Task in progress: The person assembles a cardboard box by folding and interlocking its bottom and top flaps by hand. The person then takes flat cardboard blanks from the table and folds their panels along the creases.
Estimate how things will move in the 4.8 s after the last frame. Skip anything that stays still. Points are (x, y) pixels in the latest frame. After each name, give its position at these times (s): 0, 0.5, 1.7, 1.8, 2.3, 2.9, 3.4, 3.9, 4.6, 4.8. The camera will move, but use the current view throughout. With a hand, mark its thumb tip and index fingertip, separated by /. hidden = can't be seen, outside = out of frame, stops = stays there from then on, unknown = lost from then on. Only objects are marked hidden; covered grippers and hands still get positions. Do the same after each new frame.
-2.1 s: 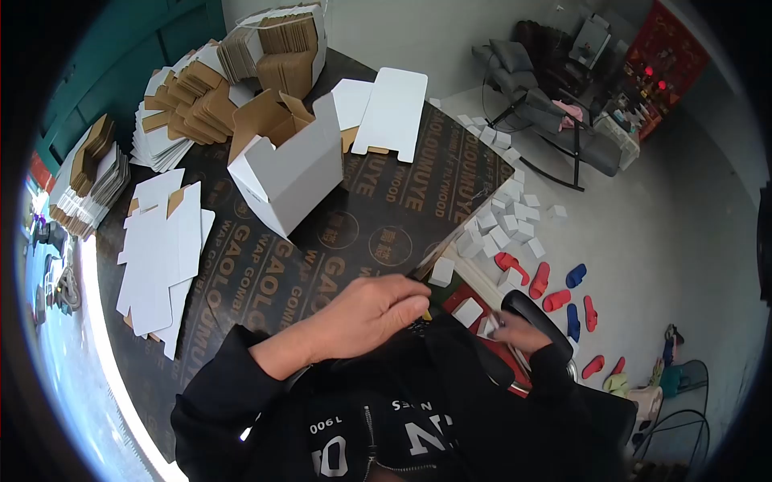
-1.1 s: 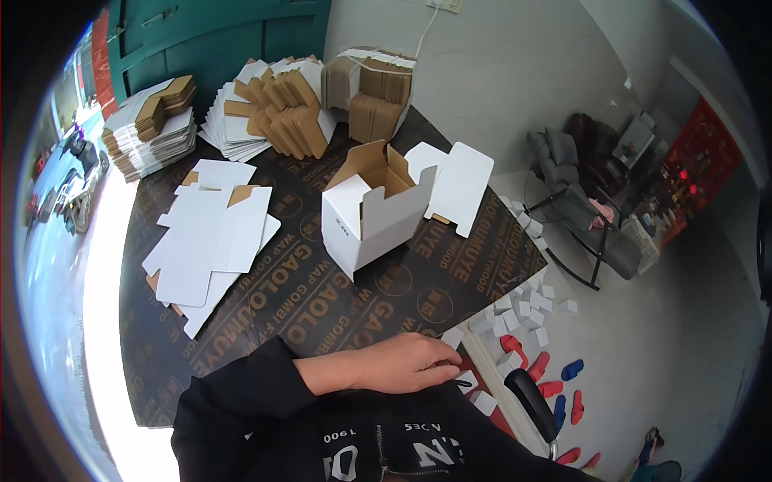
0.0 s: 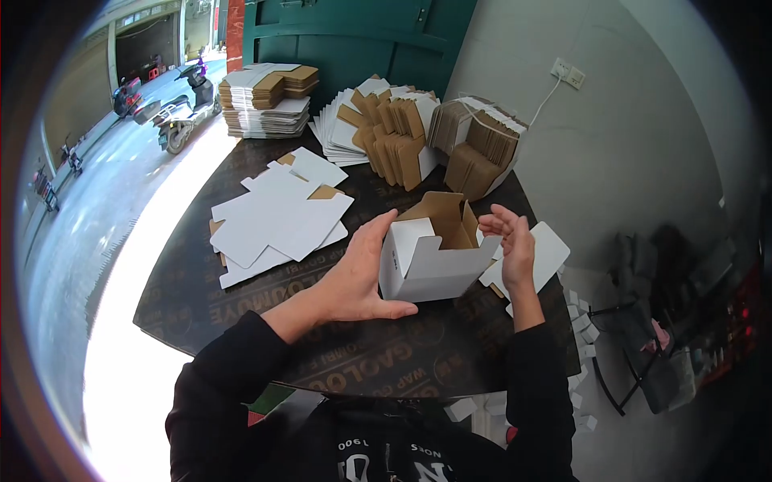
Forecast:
white cardboard box: (434, 253) (428, 259) (418, 270) (417, 269) (424, 266) (437, 285) (432, 271) (430, 277) (423, 286) (419, 284)
left hand: (409, 301)/(393, 217) (397, 293)/(398, 219) (400, 291)/(400, 232) (400, 287)/(398, 228) (403, 296)/(389, 219) (406, 324)/(411, 234) (406, 309)/(395, 220) (413, 324)/(407, 232) (408, 314)/(397, 225) (399, 297)/(395, 229)
right hand: (519, 217)/(495, 210) (480, 263)/(467, 219) (456, 275)/(444, 239) (456, 275)/(448, 234) (464, 278)/(466, 230) (470, 326)/(439, 283) (481, 278)/(474, 256) (485, 276)/(467, 264) (448, 282)/(416, 251) (445, 283)/(414, 248)

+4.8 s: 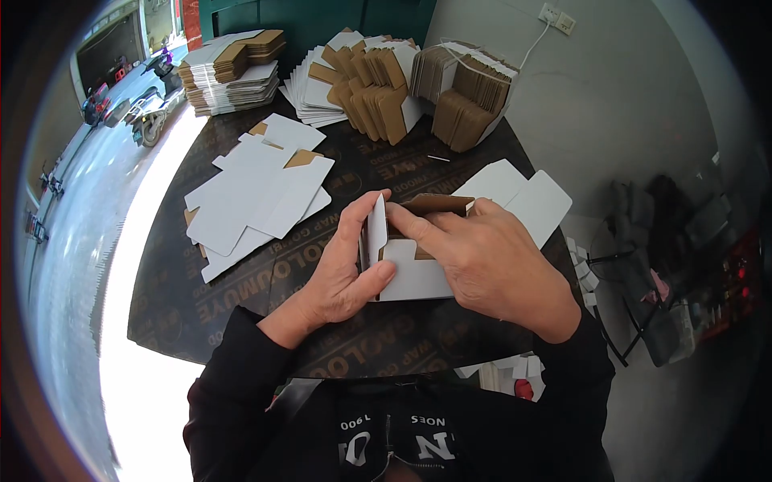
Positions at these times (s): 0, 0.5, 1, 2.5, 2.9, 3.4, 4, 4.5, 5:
white cardboard box: (415, 253) (404, 236) (406, 235) (420, 237) (430, 233) (428, 230) (426, 232) (419, 231) (408, 238)
left hand: (393, 273)/(382, 193) (366, 237)/(361, 186) (368, 235)/(360, 184) (403, 273)/(382, 183) (422, 287)/(399, 191) (422, 280)/(422, 209) (422, 273)/(412, 195) (410, 270)/(399, 202) (399, 264)/(374, 193)
right hand: (445, 253)/(405, 215) (440, 211)/(446, 158) (434, 204)/(424, 187) (453, 226)/(443, 194) (458, 202)/(458, 184) (460, 191)/(464, 188) (461, 207)/(464, 200) (452, 222)/(448, 218) (445, 230)/(436, 235)

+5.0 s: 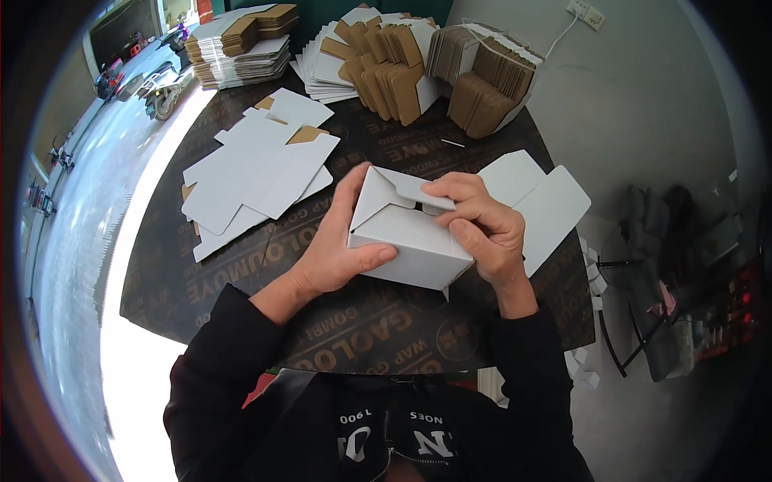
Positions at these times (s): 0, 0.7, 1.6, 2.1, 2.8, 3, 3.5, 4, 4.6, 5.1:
white cardboard box: (408, 229) (415, 242) (407, 225) (406, 238) (412, 228) (420, 220) (417, 234) (424, 226) (437, 254) (432, 250)
left hand: (395, 257)/(375, 175) (406, 298)/(388, 182) (400, 289)/(370, 171) (401, 299)/(378, 176) (355, 217)/(351, 222) (358, 249)/(351, 180) (388, 275)/(369, 195) (392, 291)/(382, 203) (394, 314)/(397, 220) (398, 315)/(396, 221)
right hand: (451, 223)/(440, 228) (440, 239)/(437, 210) (475, 214)/(456, 175) (459, 262)/(428, 187) (463, 211)/(464, 179) (476, 207)/(468, 188) (535, 205)/(516, 202) (457, 230)/(458, 188) (487, 284)/(460, 251) (448, 286)/(449, 282)

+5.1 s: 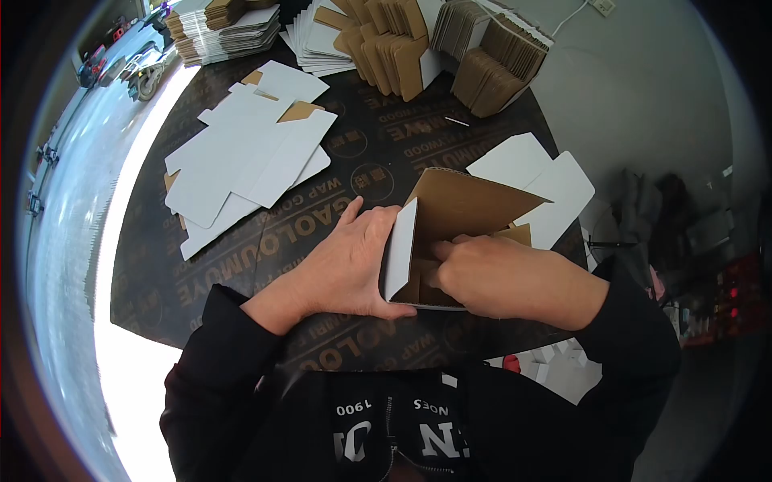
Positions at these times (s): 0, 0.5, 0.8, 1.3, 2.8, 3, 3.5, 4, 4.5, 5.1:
white cardboard box: (444, 243) (443, 244) (445, 242) (448, 246) (448, 248) (447, 248) (443, 236) (414, 200) (415, 200) (424, 208)
left hand: (407, 312)/(405, 212) (406, 310)/(407, 211) (406, 313)/(405, 212) (404, 314)/(407, 210) (404, 314)/(410, 213) (405, 316)/(410, 215) (404, 304)/(399, 206) (380, 265)/(361, 173) (378, 256)/(367, 164) (389, 271)/(378, 183)
right hand: (459, 282)/(459, 277) (471, 281)/(451, 284) (464, 290)/(450, 287) (479, 282)/(469, 285) (456, 285)/(437, 289) (455, 284)/(438, 289) (438, 273)/(412, 281) (469, 230)/(430, 216) (492, 198)/(489, 185) (469, 230)/(463, 206)

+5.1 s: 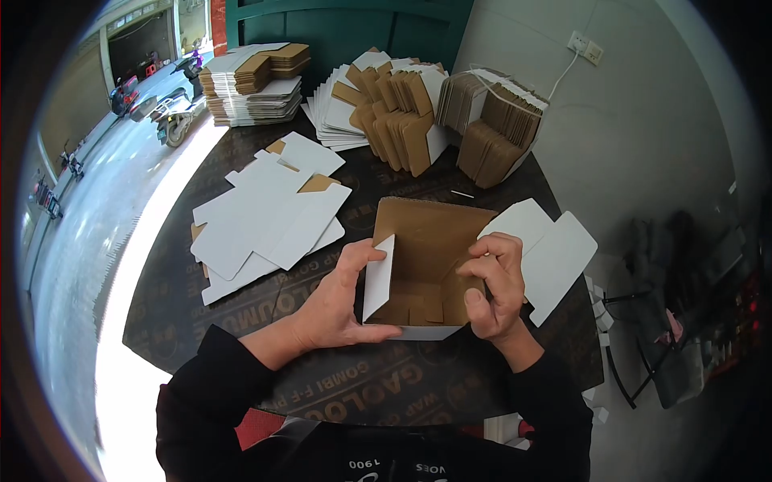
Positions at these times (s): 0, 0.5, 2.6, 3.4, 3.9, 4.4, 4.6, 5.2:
white cardboard box: (425, 275) (424, 270) (422, 281) (404, 272) (432, 243) (428, 278) stops
left hand: (394, 332)/(384, 252) (400, 332)/(394, 258) (451, 475)/(484, 477) (382, 330)/(374, 274) (448, 357)/(472, 324) (518, 391)/(526, 347) (510, 391)/(515, 343) (390, 330)/(380, 263)
right hand: (466, 293)/(460, 271) (479, 273)/(460, 236) (428, 308)/(425, 282) (443, 317)/(433, 291) (460, 301)/(454, 292) (454, 300)/(449, 290) (455, 305)/(448, 290) (441, 315)/(433, 282)

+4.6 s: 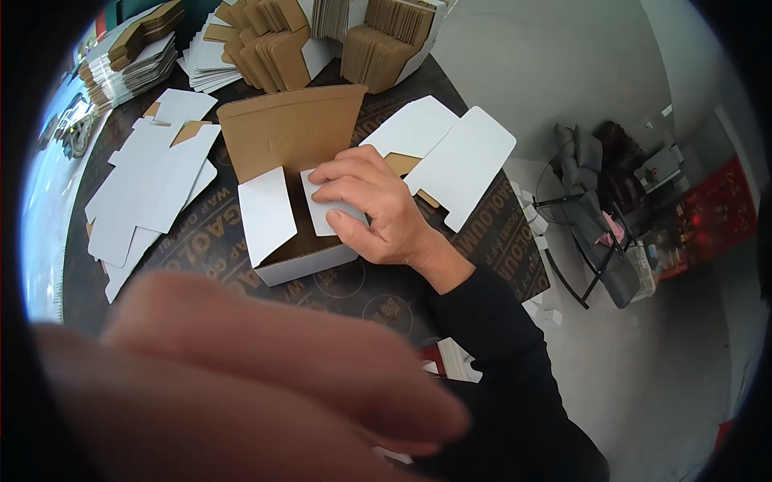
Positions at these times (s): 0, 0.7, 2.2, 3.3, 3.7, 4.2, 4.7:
white cardboard box: (296, 196) (287, 196) (293, 200) (282, 206) (285, 212) (282, 213) (277, 210)
left hand: (339, 348)/(353, 247) (264, 268)/(234, 189) (270, 278)/(255, 194) (263, 262)/(247, 170) (265, 268)/(251, 175) (264, 269)/(251, 180) (260, 264)/(254, 188)
right hand: (337, 219)/(323, 203) (324, 236)/(303, 198) (365, 183)/(366, 126) (321, 235)/(306, 172) (324, 236)/(309, 183) (322, 231)/(300, 196) (326, 228)/(293, 205)

